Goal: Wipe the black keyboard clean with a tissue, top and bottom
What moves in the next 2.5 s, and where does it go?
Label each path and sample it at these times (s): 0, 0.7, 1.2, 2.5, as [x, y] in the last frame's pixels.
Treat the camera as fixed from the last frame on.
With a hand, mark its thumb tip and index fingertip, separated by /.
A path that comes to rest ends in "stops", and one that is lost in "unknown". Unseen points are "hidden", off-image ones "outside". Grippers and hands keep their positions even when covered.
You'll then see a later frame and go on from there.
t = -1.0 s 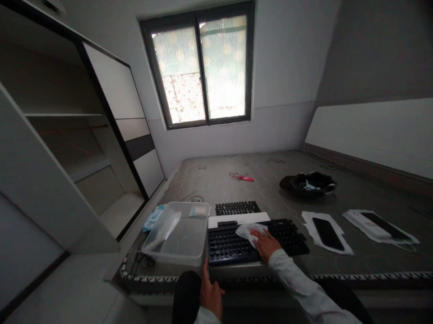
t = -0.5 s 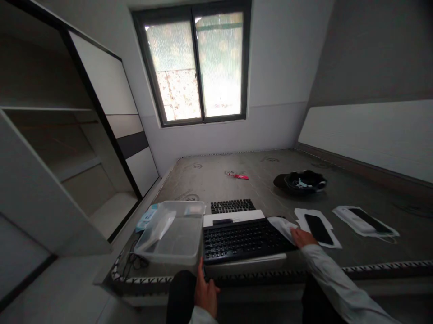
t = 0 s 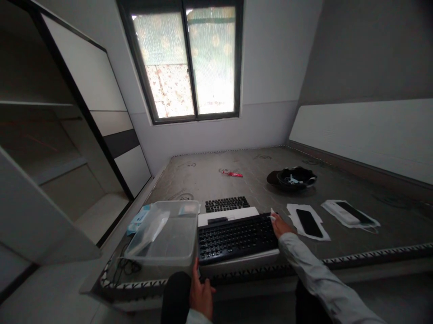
white tissue: [252, 224] [218, 225] [204, 231] [271, 234]

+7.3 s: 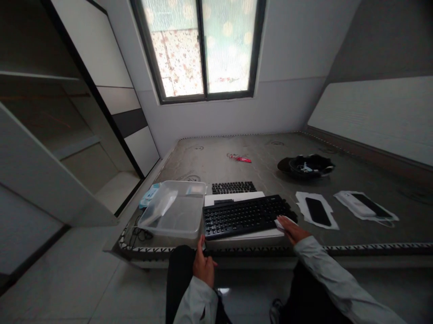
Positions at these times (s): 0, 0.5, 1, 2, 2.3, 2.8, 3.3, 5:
white tissue: [284, 221] [281, 213] [274, 197] [209, 214] [226, 216] [235, 220] [245, 223] [270, 220]
left hand: [209, 259]/[202, 236] [208, 258]/[202, 236] [208, 258]/[201, 237] [207, 256]/[202, 236] [208, 258]/[202, 236] [209, 259]/[203, 236] [209, 259]/[202, 236] [211, 250]/[204, 233]
right hand: [283, 230]/[276, 221] [283, 219]/[276, 212] [279, 199]/[276, 192] [207, 222]/[200, 220] [227, 224]/[219, 220] unknown

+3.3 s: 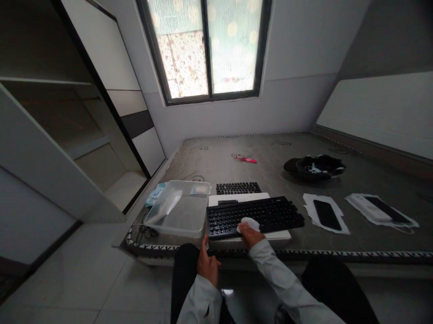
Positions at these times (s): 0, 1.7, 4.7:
white tissue: [249, 224] [275, 221] [285, 218]
left hand: [212, 258]/[206, 236] [215, 250]/[208, 232] [214, 248]/[208, 232]
right hand: [248, 235]/[237, 226] [271, 231]/[264, 221] [288, 226]/[280, 218]

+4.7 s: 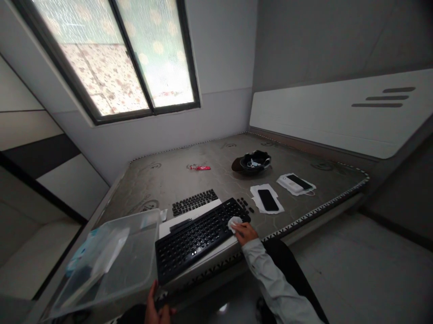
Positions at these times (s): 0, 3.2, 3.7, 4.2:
black keyboard: [202, 236] [174, 257] [211, 256] [215, 255]
white tissue: [235, 223] hidden [264, 238] [263, 242]
left hand: [164, 302]/[156, 281] [165, 263]/[147, 265] [191, 284]/[186, 269] [199, 282]/[192, 272]

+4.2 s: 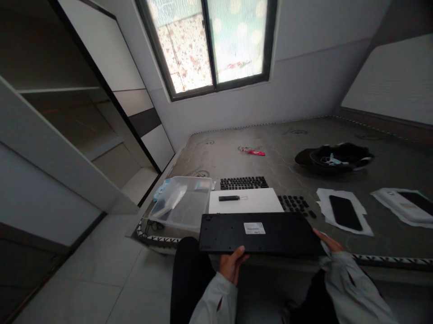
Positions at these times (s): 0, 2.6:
white tissue: [325, 250] [220, 222]
left hand: [243, 247]/[236, 237] [209, 247]/[213, 249]
right hand: [315, 231]/[313, 232] [227, 227]/[219, 221]

